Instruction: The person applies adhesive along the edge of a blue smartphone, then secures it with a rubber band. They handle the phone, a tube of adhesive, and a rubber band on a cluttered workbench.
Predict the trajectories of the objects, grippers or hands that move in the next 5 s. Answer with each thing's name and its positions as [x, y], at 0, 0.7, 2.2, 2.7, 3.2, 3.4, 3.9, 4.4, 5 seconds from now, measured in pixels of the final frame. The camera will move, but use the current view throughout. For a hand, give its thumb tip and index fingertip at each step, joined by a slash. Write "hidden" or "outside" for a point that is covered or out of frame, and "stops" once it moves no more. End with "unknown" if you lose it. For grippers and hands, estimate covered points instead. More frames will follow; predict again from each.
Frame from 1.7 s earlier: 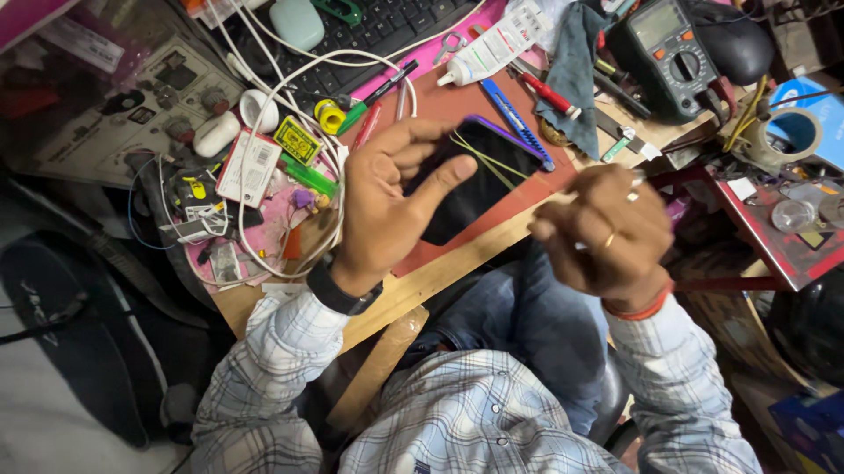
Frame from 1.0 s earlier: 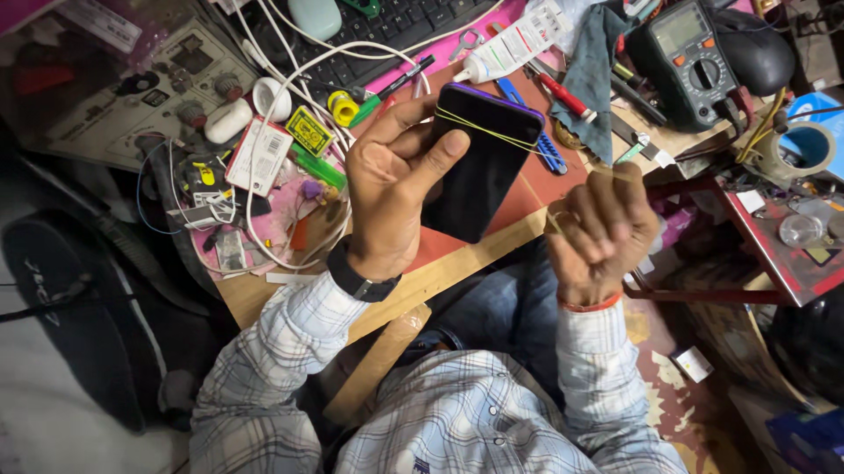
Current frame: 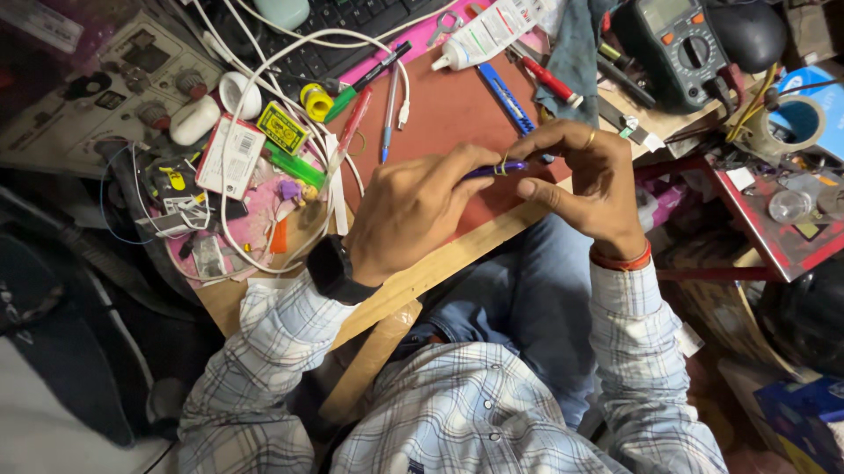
blue smartphone: [494, 171] [499, 165] [483, 163] [487, 165] [467, 124] [469, 132] [475, 179] [484, 175] [496, 180]
yellow rubber band: [501, 167] [513, 163] [504, 139] [507, 133] [466, 85] [445, 96] [431, 192] [428, 193] [417, 209]
left hand: [484, 184]/[489, 156] [495, 171]/[496, 128] [481, 138]/[481, 97] [481, 136]/[479, 102] [448, 102]/[452, 86] [440, 126]/[441, 93] [478, 192]/[477, 164] [483, 183]/[481, 158] [481, 192]/[479, 173]
right hand: [516, 187]/[518, 150] [504, 174]/[514, 152] [529, 172]/[556, 136] [540, 158]/[554, 128] [486, 186]/[507, 133] [497, 166]/[510, 146] [501, 178]/[504, 161] [493, 181]/[504, 167] [504, 157]/[508, 138]

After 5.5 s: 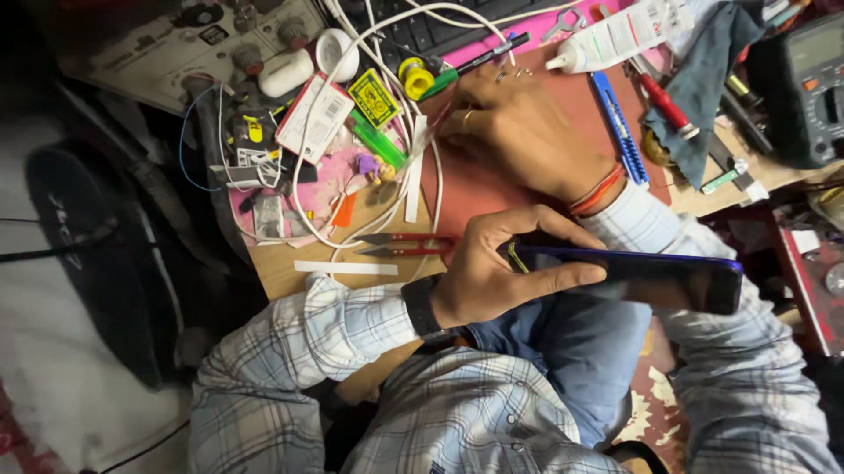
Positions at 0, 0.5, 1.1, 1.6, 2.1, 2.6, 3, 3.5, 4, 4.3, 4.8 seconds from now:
blue smartphone: [625, 275] [551, 171] [566, 194] [585, 214] [593, 234] [581, 247] [591, 249] [568, 206] [570, 208] [583, 212] [560, 174]
yellow rubber band: [516, 257] [493, 249] [503, 265] [510, 273] [512, 280] [494, 250] [493, 254] [494, 265] [502, 263] [508, 271] [507, 251]
green rubber band: hidden [602, 191] hidden hidden hidden [616, 258] [574, 253] [557, 229] [554, 221] [562, 226] [577, 225]
left hand: [589, 279]/[587, 256] [504, 169]/[528, 155] [519, 188]/[545, 191] [542, 201]/[551, 197] [551, 218]/[561, 209] [566, 252]/[565, 228] [567, 247]/[560, 206] [532, 202]/[542, 175] [530, 202]/[555, 180] [555, 214]/[561, 196] [535, 190]/[530, 157]
right hand: [466, 146]/[448, 127] [613, 199]/[621, 189] [596, 210]/[633, 179] [668, 198]/[660, 155] [656, 247]/[631, 241] [582, 312]/[642, 204] [549, 323]/[573, 204] [619, 286]/[632, 329] [577, 260]/[582, 251] [580, 261]/[584, 262] [741, 318]/[692, 338]

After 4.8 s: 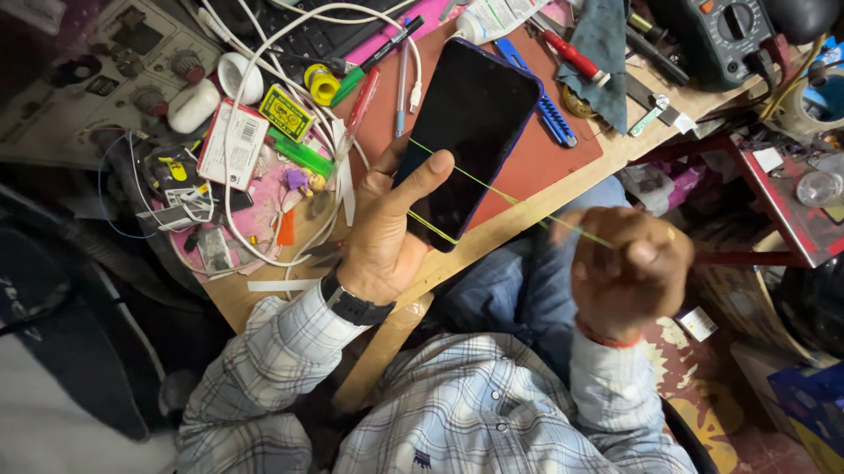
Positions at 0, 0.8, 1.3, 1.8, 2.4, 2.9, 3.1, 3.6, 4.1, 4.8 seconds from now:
blue smartphone: [466, 142] [529, 198] [514, 184] [471, 155] [459, 130] [461, 118] [469, 123] [509, 163] [524, 170] [491, 116]
yellow rubber band: [433, 228] hidden hidden [426, 222] [419, 209] [428, 199] [437, 190] hidden hidden [459, 179]
green rubber band: [491, 188] [499, 188] [495, 197] [471, 179] [465, 159] [475, 139] [470, 140] [528, 154] [518, 174] [473, 128]
left hand: [441, 163]/[437, 131] [480, 222]/[515, 192] [484, 209]/[502, 179] [461, 173]/[450, 126] [441, 148]/[432, 112] [443, 144]/[429, 106] [452, 153]/[430, 117] [465, 184]/[494, 159] [483, 184]/[512, 152] [473, 149]/[455, 107]
right hand: [651, 246]/[617, 275] [620, 199]/[592, 174] [496, 250]/[501, 226] [481, 223]/[503, 210] [524, 242]/[527, 226] [586, 170]/[590, 192] [572, 177]/[587, 140] [547, 187]/[538, 122] [506, 186]/[525, 148] [510, 132]/[529, 109]

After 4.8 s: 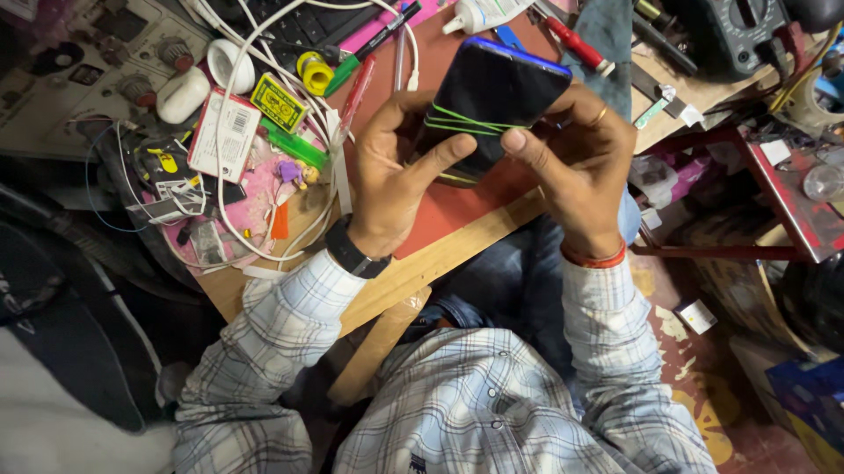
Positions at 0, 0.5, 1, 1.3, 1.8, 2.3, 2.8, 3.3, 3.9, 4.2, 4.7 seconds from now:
blue smartphone: [488, 113] [490, 139] [482, 140] [481, 139] [474, 139] [484, 129] [494, 110] [505, 139] [491, 123] [485, 123] [483, 128]
yellow rubber band: [455, 178] [477, 173] [483, 176] [490, 173] [489, 171] [486, 170] [480, 165] [427, 157] hidden hidden hidden
green rubber band: [470, 125] [487, 149] [488, 155] [488, 155] [482, 156] [483, 146] [493, 104] [504, 142] [510, 121] [502, 121] [499, 127]
left hand: [469, 147]/[451, 103] [457, 155]/[448, 131] [448, 159]/[444, 134] [454, 156]/[455, 136] [442, 158]/[433, 150] [432, 142]/[432, 129] [458, 151]/[449, 94] [461, 156]/[464, 129] [464, 129]/[470, 109] [459, 131]/[464, 107] [460, 136]/[468, 115]
right hand: [507, 130]/[527, 106] [512, 152]/[533, 131] [515, 163]/[530, 144] [522, 163]/[534, 146] [529, 166]/[537, 147] [525, 157]/[534, 143] [536, 113]/[542, 102] [524, 155]/[564, 91] [511, 131]/[519, 109] [498, 130]/[505, 102] [495, 139]/[498, 107]

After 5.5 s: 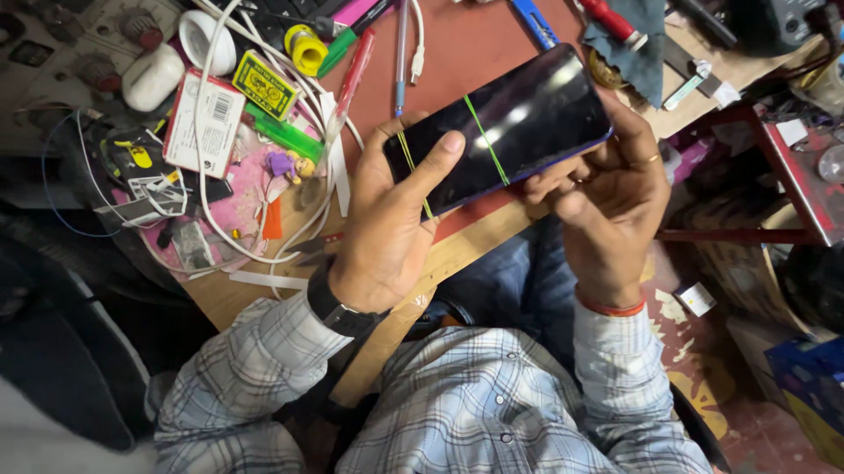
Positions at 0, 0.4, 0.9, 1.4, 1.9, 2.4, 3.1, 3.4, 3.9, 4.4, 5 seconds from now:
blue smartphone: [498, 132] [495, 134] [492, 123] [501, 117] [504, 119] [511, 120] [515, 115] [521, 120] [499, 141] [483, 140] [481, 141]
yellow rubber band: [409, 161] [405, 164] [403, 157] [408, 154] [408, 155] [414, 158] [419, 160] [432, 173] [530, 226] [527, 217] [525, 218]
green rubber band: [487, 140] [483, 142] [479, 136] [484, 134] [485, 137] [493, 138] [497, 137] [501, 137] [505, 163] [496, 167] [496, 169]
left hand: [449, 145]/[432, 115] [447, 150]/[428, 123] [444, 143]/[425, 118] [451, 137]/[433, 115] [452, 143]/[432, 117] [461, 147]/[434, 120] [464, 149]/[437, 126] [475, 145]/[447, 129] [527, 196]/[512, 142] [522, 197]/[497, 136] [522, 196]/[497, 131]
right hand: [565, 192]/[596, 105] [511, 181]/[564, 115] [494, 183]/[558, 119] [509, 182]/[570, 119] [509, 182]/[571, 116] [510, 188]/[574, 125] [527, 182]/[574, 118] [536, 171]/[571, 110] [578, 191]/[584, 151] [542, 211]/[566, 188] [541, 210]/[559, 195]

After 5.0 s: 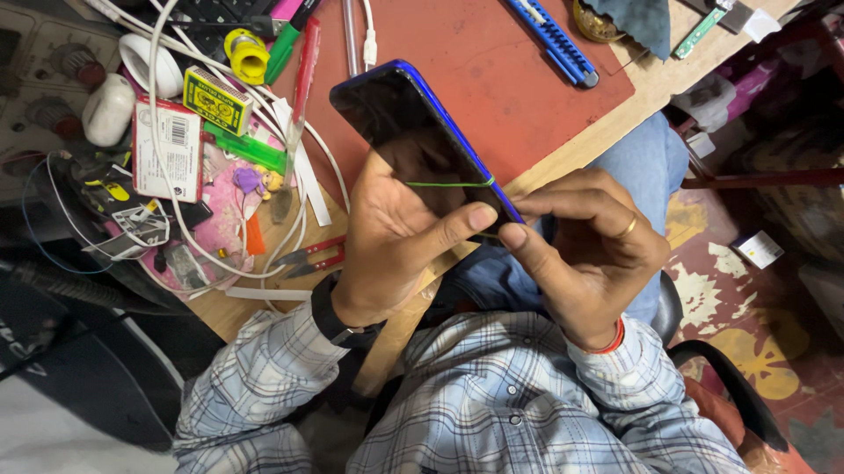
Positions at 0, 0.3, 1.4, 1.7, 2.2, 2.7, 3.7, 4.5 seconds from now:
blue smartphone: [430, 155] [430, 160] [419, 152] [418, 155] [419, 151] [419, 156] [423, 170] [433, 173]
yellow rubber band: [488, 236] [489, 235] [491, 234] [491, 235] [482, 228] [486, 236] [494, 252] [498, 255]
green rubber band: [451, 184] [460, 194] [438, 180] [447, 189] [445, 183] [450, 192] [444, 201] [453, 205]
left hand: [480, 214]/[448, 140] [487, 222]/[456, 152] [472, 208]/[435, 153] [479, 211]/[436, 148] [478, 204]/[433, 143] [482, 216]/[436, 148] [482, 226]/[436, 170] [486, 229]/[441, 163]
right hand: [507, 224]/[527, 205] [507, 214]/[527, 205] [561, 193]/[563, 164] [509, 206]/[524, 187] [509, 210]/[518, 186] [498, 186]/[511, 176] [602, 192]/[591, 180] [542, 249]/[547, 218]

